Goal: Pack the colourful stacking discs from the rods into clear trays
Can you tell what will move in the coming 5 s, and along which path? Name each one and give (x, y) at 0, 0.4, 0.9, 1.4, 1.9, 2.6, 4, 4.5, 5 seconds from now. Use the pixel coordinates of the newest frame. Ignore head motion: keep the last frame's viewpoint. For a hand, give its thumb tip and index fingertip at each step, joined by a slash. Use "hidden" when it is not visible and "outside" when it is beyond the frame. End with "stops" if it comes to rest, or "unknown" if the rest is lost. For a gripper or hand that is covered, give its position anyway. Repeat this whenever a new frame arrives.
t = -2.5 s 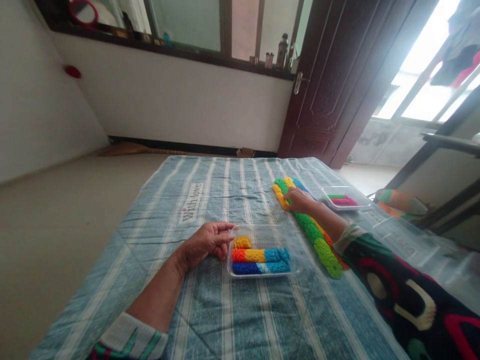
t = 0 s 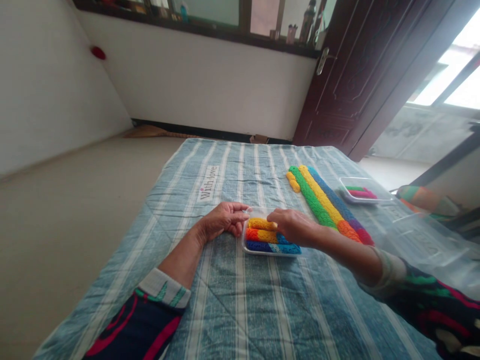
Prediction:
bunch of yellow discs: (295, 187) (295, 187) (295, 187) (295, 187) (294, 186) (293, 187) (273, 225) stops
right hand: (279, 226)/(272, 229) (273, 226)/(266, 227) (272, 225)/(263, 221) (300, 187)/(293, 184) (297, 188)/(291, 184) (296, 187)/(292, 187) (284, 224)/(278, 229) (279, 225)/(273, 225) (291, 198)/(289, 201)

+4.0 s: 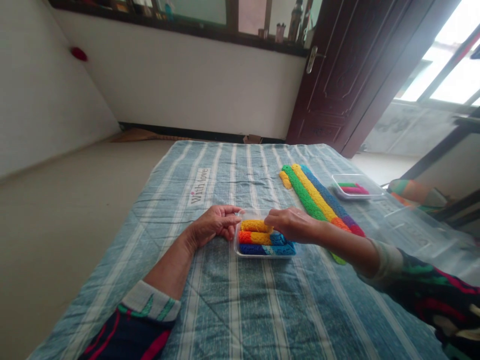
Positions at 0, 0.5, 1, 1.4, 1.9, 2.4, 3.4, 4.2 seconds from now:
bunch of yellow discs: (287, 183) (287, 183) (287, 183) (287, 183) (286, 181) (287, 183) (270, 227) (273, 226)
right hand: (278, 225)/(272, 230) (273, 226)/(267, 228) (284, 199)/(282, 202) (291, 186)/(286, 181) (288, 186)/(283, 182) (288, 184)/(285, 183) (273, 227)/(270, 231) (296, 182)/(294, 188)

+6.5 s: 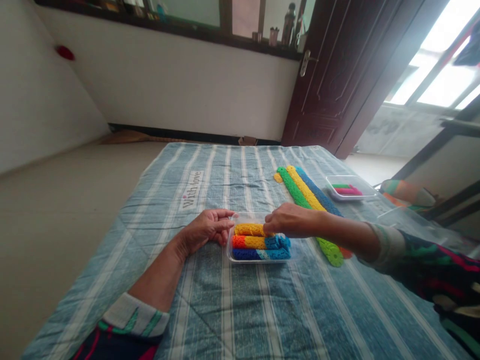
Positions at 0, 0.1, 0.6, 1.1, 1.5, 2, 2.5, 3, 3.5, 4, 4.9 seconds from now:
right hand: (277, 228)/(274, 235) (276, 230)/(274, 236) (280, 228)/(271, 235) (279, 229)/(278, 235) (284, 225)/(277, 233) (283, 230)/(275, 236) (281, 217)/(277, 225) (287, 177)/(279, 175) (278, 184)/(276, 177) (281, 182)/(271, 178) (278, 178)/(274, 178)

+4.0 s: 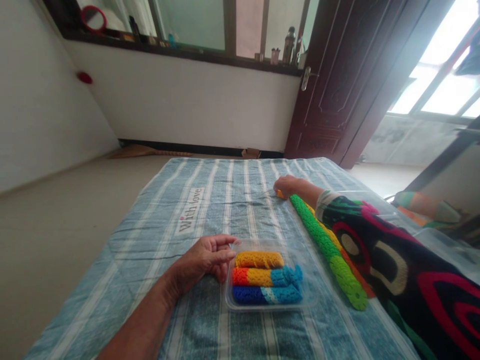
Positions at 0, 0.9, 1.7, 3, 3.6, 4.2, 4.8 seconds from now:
bunch of yellow discs: (280, 194) (277, 196) (275, 196) (273, 194) (274, 196) (273, 199) (273, 203)
right hand: (288, 198)/(278, 193) (285, 193)/(281, 193) (282, 194)/(278, 196) (279, 196)/(269, 187) (281, 198)/(270, 194) (278, 199)/(272, 197) (278, 201)/(273, 201)

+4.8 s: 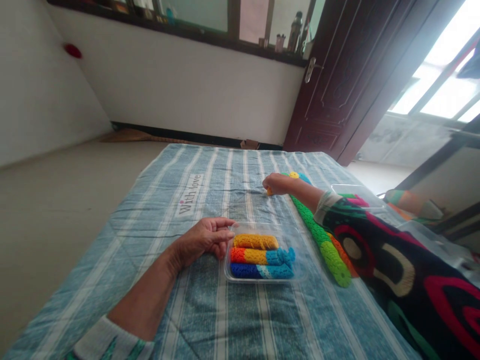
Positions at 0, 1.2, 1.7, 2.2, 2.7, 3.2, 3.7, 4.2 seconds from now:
bunch of yellow discs: (269, 191) (282, 244) (282, 244) (278, 245) hidden hidden hidden hidden
right hand: (274, 191)/(269, 191) (290, 241)/(284, 249) (290, 244)/(287, 249) (280, 242)/(281, 249) (261, 244)/(265, 240) (252, 244)/(256, 238) (246, 246)/(242, 247) (253, 240)/(243, 243)

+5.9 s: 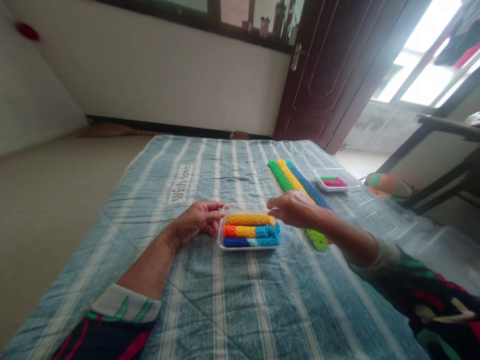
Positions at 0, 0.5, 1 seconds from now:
right hand: (272, 214)/(274, 214) (289, 248)/(286, 251) (289, 247)/(286, 252)

